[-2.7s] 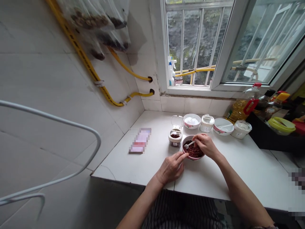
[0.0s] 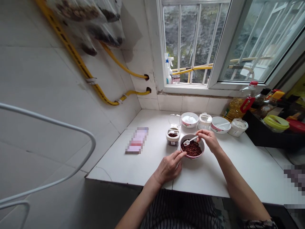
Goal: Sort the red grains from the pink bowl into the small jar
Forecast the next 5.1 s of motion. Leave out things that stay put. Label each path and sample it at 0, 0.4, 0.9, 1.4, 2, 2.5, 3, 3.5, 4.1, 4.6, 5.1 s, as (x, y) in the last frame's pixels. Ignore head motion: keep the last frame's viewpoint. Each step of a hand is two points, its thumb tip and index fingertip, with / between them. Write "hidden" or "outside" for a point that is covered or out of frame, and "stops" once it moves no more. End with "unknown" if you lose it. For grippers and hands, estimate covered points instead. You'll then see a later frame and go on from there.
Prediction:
small white plastic spoon: (190, 141) (190, 140) (189, 139) (189, 141) (187, 136) (178, 132) (189, 142) (191, 139) (178, 132) (192, 140) (190, 141)
right hand: (197, 133)/(196, 135) (196, 133)/(195, 135) (196, 133)/(195, 136) (195, 135)/(194, 137) (195, 130)/(194, 131) (187, 133)/(183, 135) (195, 136)/(192, 139) (198, 133)/(196, 134) (186, 134)/(182, 135) (198, 135)/(195, 137) (198, 134)/(195, 136)

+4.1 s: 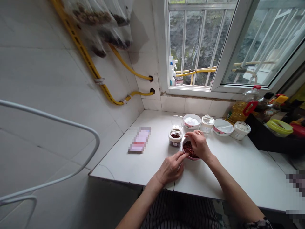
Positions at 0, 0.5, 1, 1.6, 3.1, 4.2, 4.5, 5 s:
small white plastic spoon: (181, 134) (194, 142) (192, 142) (191, 137) (191, 144) (192, 142) (192, 142) (182, 134)
right hand: (189, 135)/(185, 136) (200, 137)/(197, 139) (200, 136)/(198, 137) (199, 133)/(198, 134) (197, 138)/(195, 140) (198, 138)/(196, 140) (199, 137)/(196, 138) (189, 135)/(186, 136)

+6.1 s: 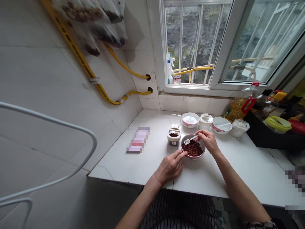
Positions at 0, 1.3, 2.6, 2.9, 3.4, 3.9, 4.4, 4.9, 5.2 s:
small white plastic spoon: (190, 139) (192, 140) (191, 140) (192, 140) (191, 140) (191, 141) (189, 144) (190, 142) (183, 131)

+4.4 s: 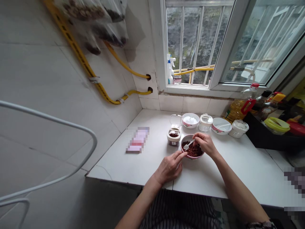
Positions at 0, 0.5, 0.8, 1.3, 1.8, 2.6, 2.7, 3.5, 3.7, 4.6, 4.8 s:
small white plastic spoon: (189, 144) (190, 142) (183, 132) (193, 138) (191, 142) stops
right hand: (194, 137)/(192, 140) (196, 135)/(195, 137) (194, 130)/(192, 131) (200, 132)/(197, 134) (197, 136)/(194, 139) (198, 136)/(195, 138) (198, 136)/(195, 138) (198, 136)/(195, 138) (199, 135)/(195, 137) stops

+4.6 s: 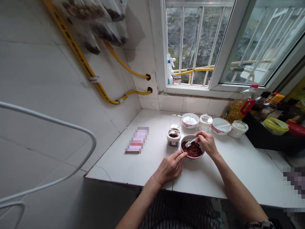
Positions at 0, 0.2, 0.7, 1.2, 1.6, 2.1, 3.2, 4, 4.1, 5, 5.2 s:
small white plastic spoon: (191, 142) (191, 141) (180, 132) (189, 143) (191, 142) (191, 142) (184, 132) (190, 140) (190, 140) (190, 141) (189, 136)
right hand: (198, 136)/(195, 137) (199, 134)/(196, 136) (188, 133)/(184, 134) (195, 137)/(192, 140) (198, 135)/(195, 137) (197, 135)/(195, 137) (196, 132)/(192, 132) (198, 135)/(195, 136) (198, 135)/(195, 137) (198, 135)/(195, 137) (197, 131)/(195, 133)

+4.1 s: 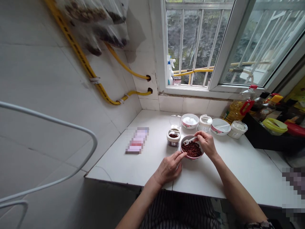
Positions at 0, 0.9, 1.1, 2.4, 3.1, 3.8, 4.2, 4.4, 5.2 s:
small white plastic spoon: (190, 141) (190, 141) (189, 136) (190, 141) (190, 141) (183, 131) (191, 135) (200, 148) (194, 143)
right hand: (197, 135)/(194, 137) (197, 135)/(194, 137) (197, 131)/(194, 133) (197, 135)/(194, 137) (196, 135)/(194, 137) (194, 131)/(192, 130) (199, 133)/(194, 134) (201, 138)/(200, 142) (201, 136)/(198, 139)

